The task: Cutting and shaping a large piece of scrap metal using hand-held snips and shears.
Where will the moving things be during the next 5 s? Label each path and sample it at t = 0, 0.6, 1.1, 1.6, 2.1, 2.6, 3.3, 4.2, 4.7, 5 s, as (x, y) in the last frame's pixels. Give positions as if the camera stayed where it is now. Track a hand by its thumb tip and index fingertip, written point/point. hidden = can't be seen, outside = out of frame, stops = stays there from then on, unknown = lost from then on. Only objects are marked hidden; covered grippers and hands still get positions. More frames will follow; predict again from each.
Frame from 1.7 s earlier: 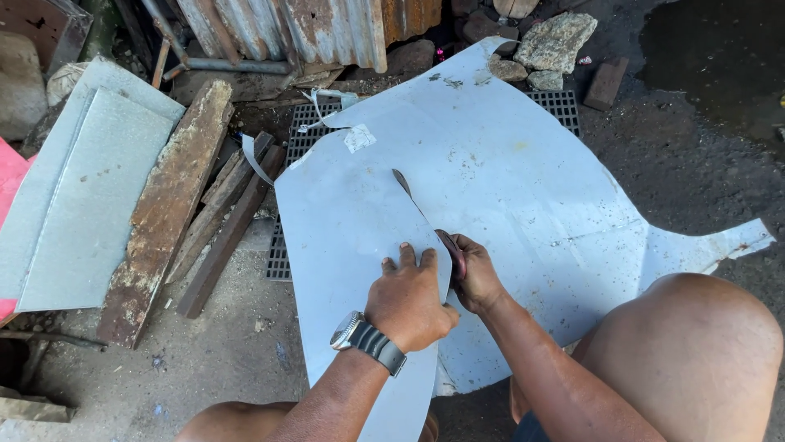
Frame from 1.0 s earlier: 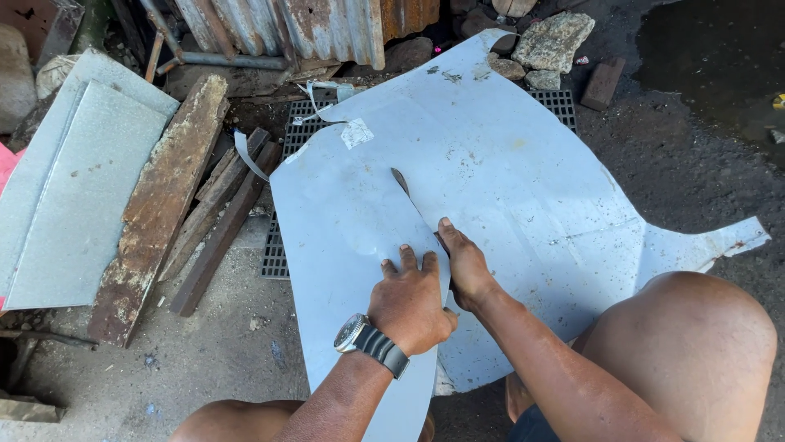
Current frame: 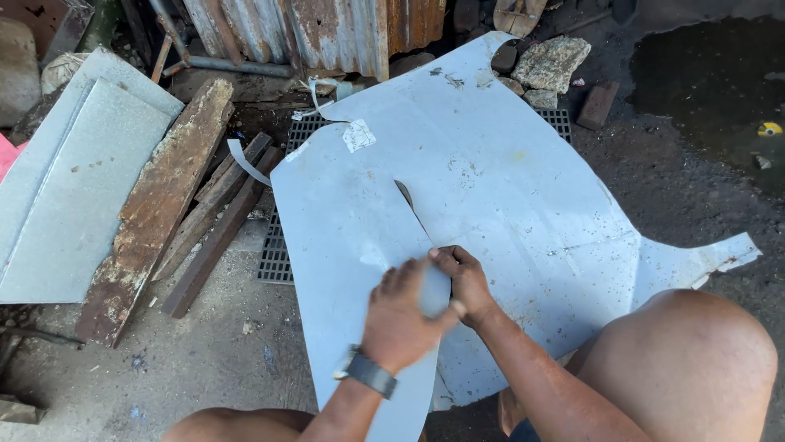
large pale metal sheet: (466, 216) (444, 210) (412, 137) (419, 156) (438, 155) (430, 187) (449, 171) (448, 198) (450, 227) (456, 224)
red-handled tin snips: (423, 228) (422, 210) (416, 177) (431, 234) (442, 247) (432, 235) (430, 182) (428, 202) (435, 224) (437, 223)
left hand: (451, 303)/(416, 257) (302, 265)/(307, 282) (283, 220)/(278, 226) (288, 261)/(292, 263) (282, 258)/(287, 258) (294, 264)/(300, 272) (319, 234)/(322, 241) (440, 314)/(415, 248) (437, 346)/(426, 281) (436, 340)/(424, 276)
right hand: (432, 249)/(443, 265) (432, 248)/(436, 241) (419, 229)/(427, 208) (426, 291)/(437, 267) (430, 303)/(441, 279) (435, 282)/(440, 264) (440, 207)/(446, 212) (437, 219)/(439, 224) (476, 242)/(440, 246) (450, 248)/(446, 242)

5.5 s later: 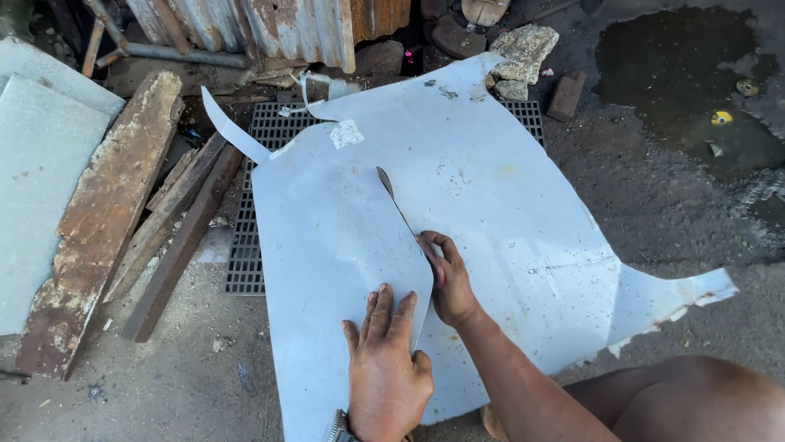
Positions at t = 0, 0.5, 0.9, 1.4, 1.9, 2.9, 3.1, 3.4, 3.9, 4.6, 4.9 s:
red-handled tin snips: (408, 226) (407, 227) (403, 221) (388, 191) (387, 189) (398, 211) (396, 209) (396, 217) (397, 214) (380, 185) (397, 219)
left hand: (413, 357)/(409, 291) (408, 358)/(406, 294) (410, 359)/(410, 297) (402, 355)/(402, 290) (404, 352)/(405, 288) (400, 348)/(402, 285) (399, 347)/(401, 286) (402, 351)/(403, 288) (404, 350)/(405, 292) (402, 349)/(400, 285) (401, 355)/(400, 288)
right hand: (427, 253)/(422, 239) (415, 242)/(413, 247) (419, 219)/(409, 238) (421, 230)/(409, 240) (421, 235)/(417, 256) (412, 227)/(413, 226) (409, 227)/(405, 230) (406, 231)/(404, 243) (413, 215)/(403, 229) (417, 233)/(412, 253) (427, 243)/(419, 250)

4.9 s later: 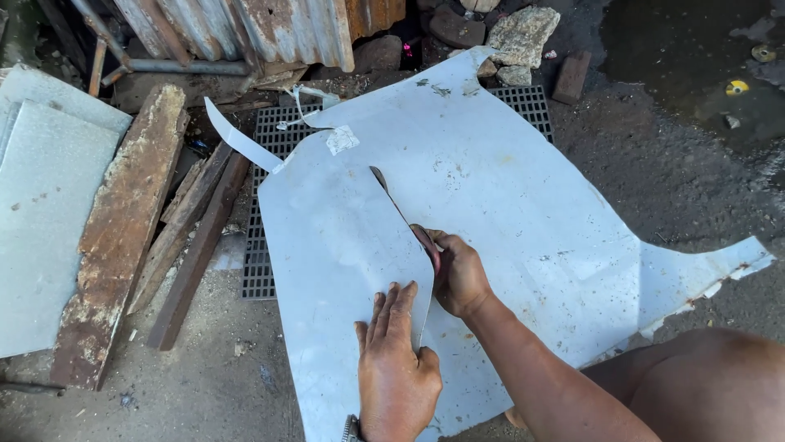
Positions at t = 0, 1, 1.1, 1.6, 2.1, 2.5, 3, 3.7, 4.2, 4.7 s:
red-handled tin snips: (404, 217) (404, 217) (398, 210) (399, 219) (393, 212) (379, 184) (399, 213) stops
right hand: (436, 240)/(427, 248) (413, 243)/(412, 237) (408, 239)/(413, 227) (409, 239)/(409, 233) (407, 201)/(386, 229) (412, 222)/(409, 238) (423, 258)/(408, 236) (403, 220)/(406, 217) (404, 222)/(403, 231) (421, 198)/(402, 218)

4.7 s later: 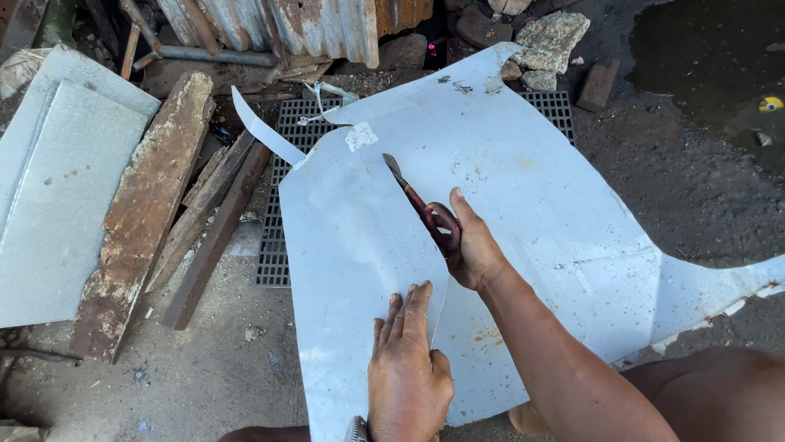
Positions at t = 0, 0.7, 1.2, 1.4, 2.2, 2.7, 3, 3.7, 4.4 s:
large pale metal sheet: (466, 228) (470, 223) (467, 228) (466, 230) (467, 232) (466, 234) (456, 223) (447, 224) (446, 231)
red-handled tin snips: (418, 205) (414, 199) (398, 178) (400, 180) (422, 207) (424, 216) (419, 217) (419, 231) (421, 237)
left hand: (431, 349)/(424, 285) (430, 351)/(425, 282) (431, 358)/(427, 286) (436, 360)/(434, 293) (444, 351)/(441, 297) (442, 358)/(442, 309) (447, 364)/(445, 326) (463, 370)/(460, 341) (467, 381)/(451, 345)
right hand: (445, 193)/(424, 212) (425, 209)/(423, 220) (432, 221)/(431, 234) (434, 221)/(432, 232) (441, 214)/(433, 226) (444, 215)/(438, 229) (444, 224)/(433, 234) (453, 246)/(435, 249) (454, 256)/(436, 251)

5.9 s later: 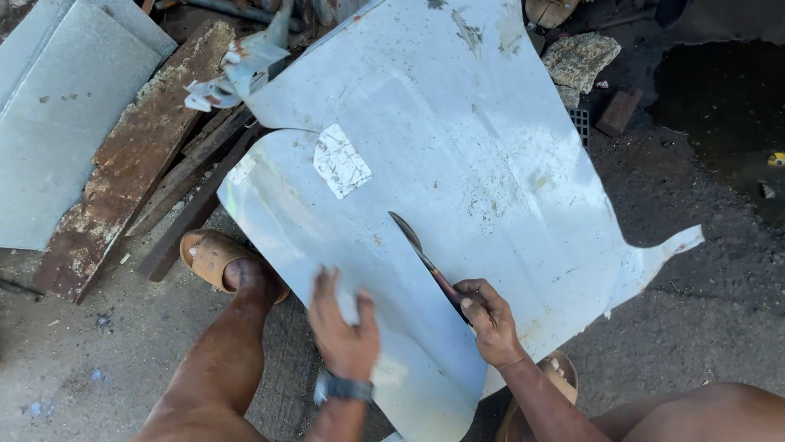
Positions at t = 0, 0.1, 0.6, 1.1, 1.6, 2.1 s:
large pale metal sheet: (435, 209) (436, 203) (447, 193) (451, 192) (442, 199) (430, 213)
red-handled tin snips: (438, 274) (439, 270) (444, 270) (438, 272) (437, 279) (435, 289)
left hand: (368, 291)/(335, 268) (328, 233)/(299, 211) (364, 118)/(320, 62) (358, 104)/(342, 86) (347, 123)/(330, 100) (353, 157)/(291, 112)
right hand: (466, 299)/(456, 290) (465, 300)/(455, 293) (445, 313)/(447, 300) (442, 316)/(445, 300) (442, 320)/(445, 304) (440, 328)/(443, 311)

